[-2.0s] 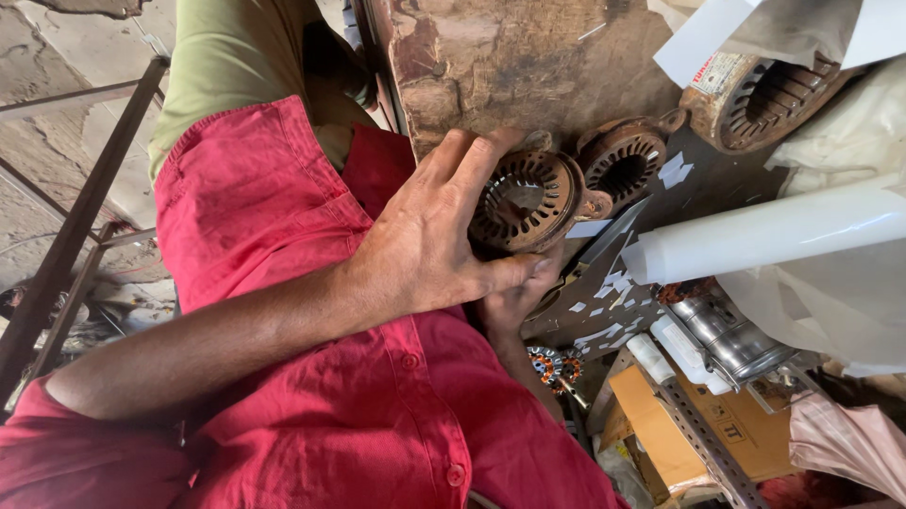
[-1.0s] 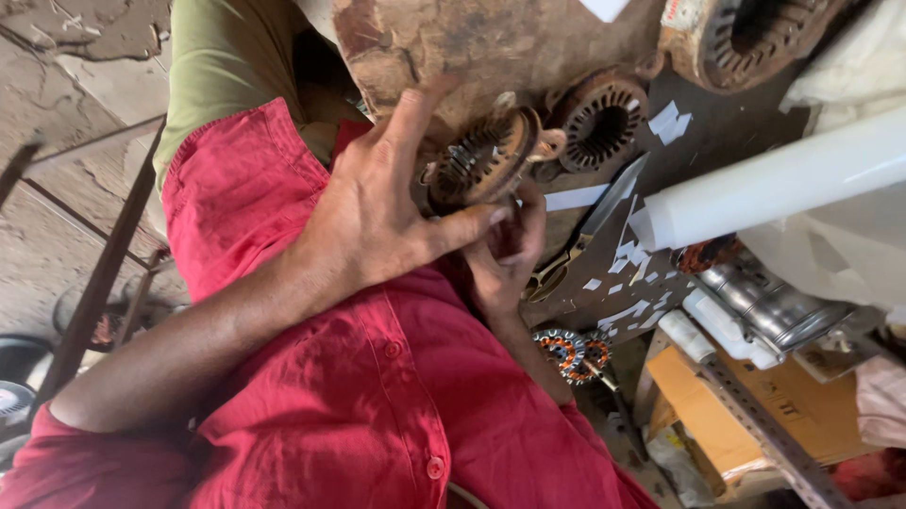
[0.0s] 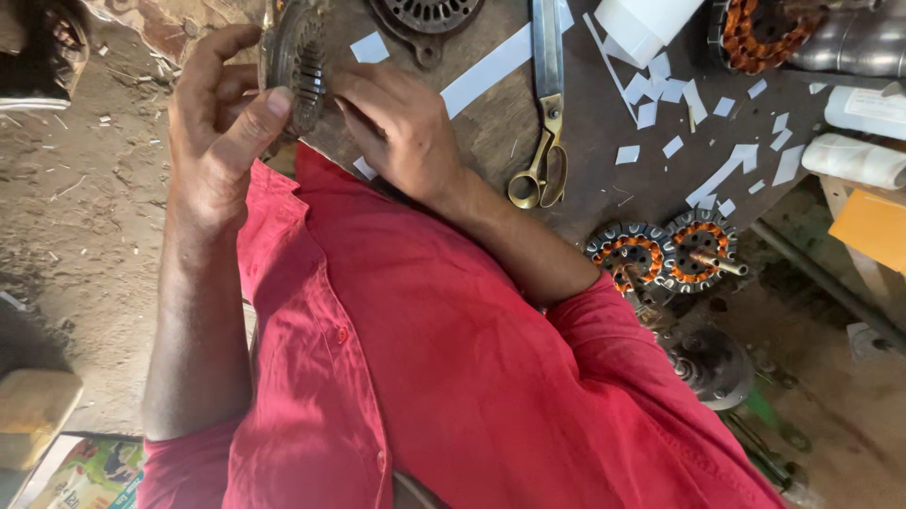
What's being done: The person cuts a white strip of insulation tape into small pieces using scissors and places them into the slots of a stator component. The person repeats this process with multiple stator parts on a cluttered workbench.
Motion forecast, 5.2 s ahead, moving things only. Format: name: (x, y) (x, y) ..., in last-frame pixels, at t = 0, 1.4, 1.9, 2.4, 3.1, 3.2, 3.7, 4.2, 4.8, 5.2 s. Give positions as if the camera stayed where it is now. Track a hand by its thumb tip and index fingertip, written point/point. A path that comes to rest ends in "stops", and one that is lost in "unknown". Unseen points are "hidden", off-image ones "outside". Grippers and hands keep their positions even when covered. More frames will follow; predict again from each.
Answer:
rusty stator with mounting lugs: (294, 59) (280, 65) outside outside outside stops
smaller rusty stator: (428, 11) (428, 11) (428, 11) (428, 11) (428, 11) outside outside outside stops
small white insulation piece: (365, 167) hidden (363, 57) (325, 111) (268, 128) (267, 130) (295, 155) (315, 152) (237, 167) (254, 164)
white insulation strip: (488, 71) (488, 71) (488, 71) (488, 71) (488, 71) (488, 71) (488, 71) (407, 57) outside outside
left hand: (278, 106)/(253, 40) (260, 87)/(246, 18) (249, 52)/outside outside (269, 124)/(266, 109) (268, 127)/(268, 112) (295, 154)/(297, 141) (313, 151)/(317, 134) (237, 166)/(234, 144) (256, 165)/(246, 146)
right hand: (347, 110)/(335, 79) (439, 96)/(438, 84) (325, 141)/(347, 75) (327, 164)/(316, 147) (396, 56)/outside (409, 30)/outside outside (394, 115)/(430, 42) (321, 38)/(329, 17) outside

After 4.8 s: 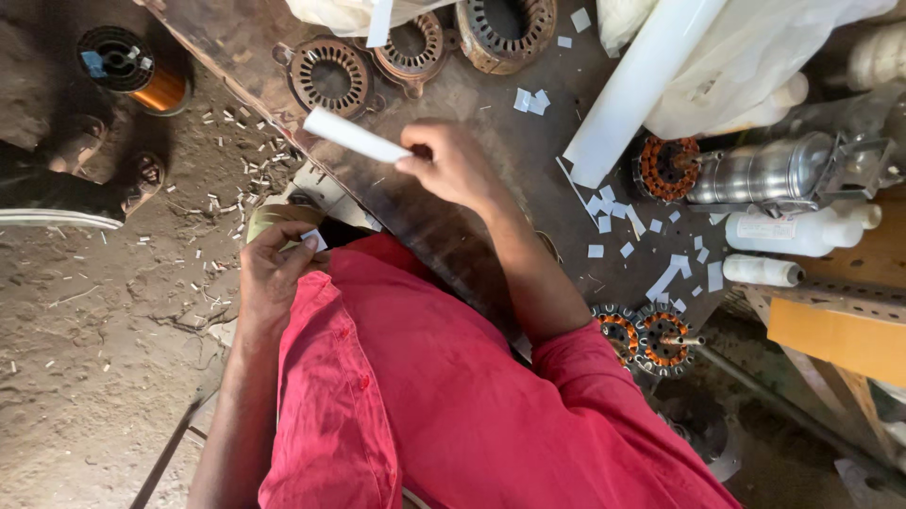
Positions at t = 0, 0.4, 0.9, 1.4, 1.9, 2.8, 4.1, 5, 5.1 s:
small white insulation piece: (313, 240) (350, 220) (352, 214) (352, 218) (353, 218) (348, 211) (365, 154) outside outside
white insulation strip: (371, 143) (482, 132) (470, 159) (468, 163) (465, 168) (453, 166) (432, 136) outside outside
long white insulation strip: hidden hidden hidden hidden hidden hidden outside (587, 24) (596, 36)
left hand: (313, 240)/(314, 226) (347, 223)/(346, 210) (354, 218)/(346, 213) (355, 222)/(346, 218) (353, 222)/(346, 217) (347, 215)/(338, 207) (367, 155)/(362, 141) outside outside
right hand: (396, 165)/(403, 155) (471, 134)/(477, 131) (464, 162)/(470, 158) (460, 163)/(467, 163) (461, 165)/(467, 166) (452, 163)/(456, 158) outside (598, 162)/(597, 152) (583, 165)/(591, 154)

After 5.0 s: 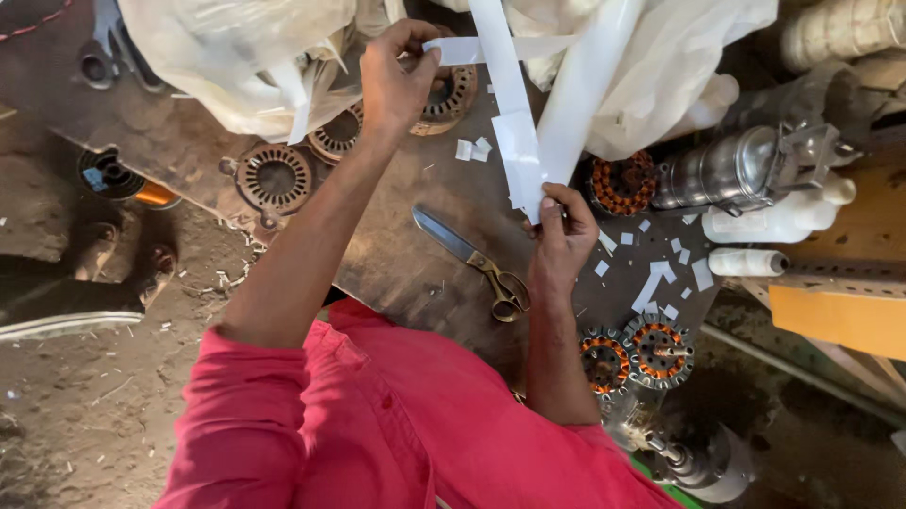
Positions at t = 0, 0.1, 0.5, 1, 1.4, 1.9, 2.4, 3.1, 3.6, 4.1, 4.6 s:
small white insulation piece: (430, 49) (439, 55) (422, 59) (477, 233) (466, 237) (413, 248) stops
white insulation strip: (510, 48) (485, 59) (467, 96) stops
long white insulation strip: (505, 78) (520, 83) (536, 121) (491, 150) (464, 152) (452, 176) (445, 290) (372, 319) (381, 339) (382, 358) (382, 380)
short white insulation offcut: (518, 153) (523, 160) (499, 181) stops
left hand: (433, 48)/(437, 33) (444, 52)/(446, 36) (425, 61)/(429, 48) (476, 235)/(478, 218) (460, 243)/(457, 213) (412, 253)/(423, 220) (364, 298)/(370, 288) (341, 320)/(339, 314) (338, 343)/(339, 339) (338, 375)/(332, 364) (341, 401)/(329, 392)
right hand: (545, 199)/(543, 189) (535, 202)/(541, 189) (537, 212)/(556, 196) (490, 240)/(495, 224) (480, 247)/(485, 230) (466, 264)/(460, 250) (524, 287)/(512, 273) (358, 316)/(360, 312) (357, 328)/(354, 326) (365, 338)/(361, 340) (363, 365)/(357, 363)

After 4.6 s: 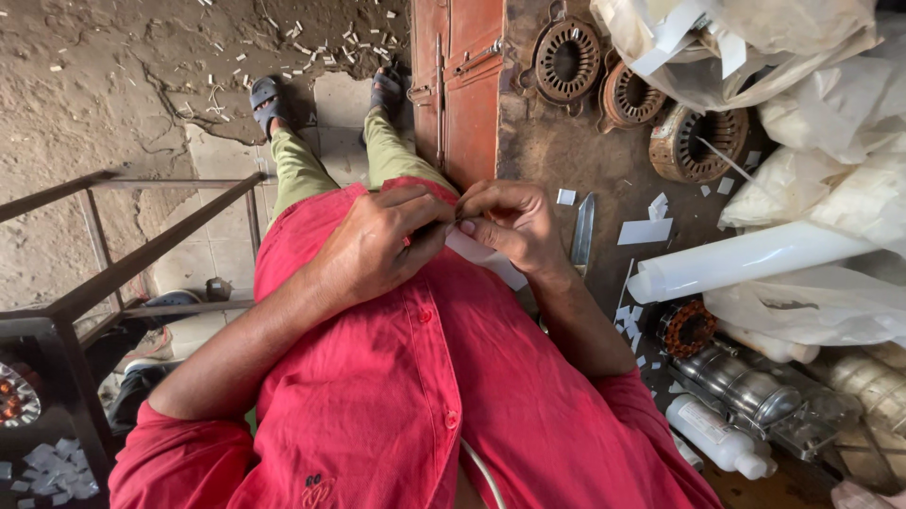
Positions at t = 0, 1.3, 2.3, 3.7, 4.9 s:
long white insulation strip: (481, 254) (452, 239) (480, 248) (479, 254) (461, 262)
left hand: (441, 233)/(444, 217) (409, 217)/(404, 209) (451, 244)/(443, 233) (438, 256)/(434, 248) (399, 281)/(403, 265)
right hand: (465, 225)/(463, 218) (431, 216)/(422, 206) (476, 215)/(465, 210) (477, 218)/(461, 209) (449, 239)/(442, 238)

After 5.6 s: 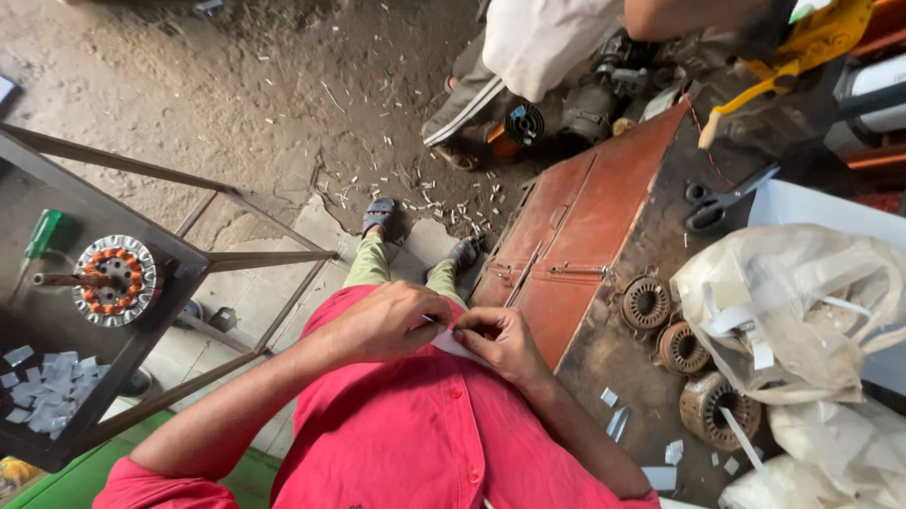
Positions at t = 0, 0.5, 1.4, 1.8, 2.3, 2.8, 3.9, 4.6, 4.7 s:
long white insulation strip: (456, 345) (459, 337) (455, 333) (470, 356) (454, 344) (477, 355) (488, 382) (501, 354) (502, 351)
left hand: (439, 331)/(447, 322) (441, 321)/(446, 313) (439, 312)/(447, 310) (438, 334)/(445, 328) (438, 331)/(446, 324) (451, 339)/(459, 328) (468, 367)/(470, 360) (526, 343)/(531, 344) (529, 340)/(536, 341)
right hand: (458, 335)/(454, 333) (457, 329)/(452, 323) (459, 321)/(455, 318) (463, 348)/(455, 339) (459, 342)/(454, 334) (471, 346)/(462, 338) (484, 360)/(477, 356) (490, 332)/(481, 328) (490, 333)/(481, 329)

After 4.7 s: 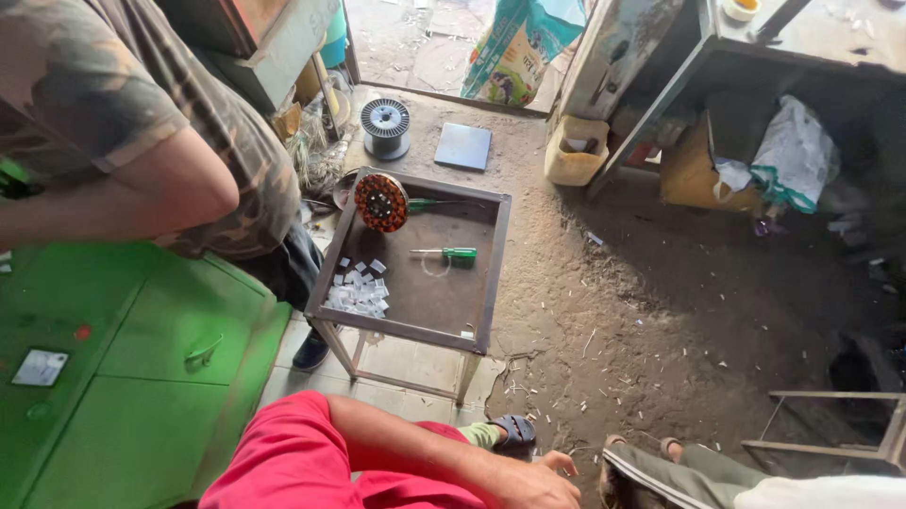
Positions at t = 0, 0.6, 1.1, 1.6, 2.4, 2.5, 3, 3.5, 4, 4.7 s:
long white insulation strip: outside (560, 504) (578, 454) (603, 401) (576, 341) (565, 331) (555, 308) (531, 315) (513, 332) (500, 284)
left hand: outside (568, 501)/(572, 498) (577, 446)/(574, 445) (586, 379)/(585, 378) (562, 320)/(560, 317) (548, 307)/(546, 305) (535, 290)/(532, 286) (503, 305)/(501, 297) (493, 313)/(491, 307) (525, 339)/(527, 331)
right hand: (535, 489)/(527, 478) (565, 490)/(557, 476) (602, 449)/(594, 434) (617, 379)/(612, 364) (578, 318)/(572, 311) (561, 311)/(555, 305) (559, 293)/(555, 292) (524, 306)/(519, 306) (512, 332)/(511, 335) (553, 345)/(552, 344)

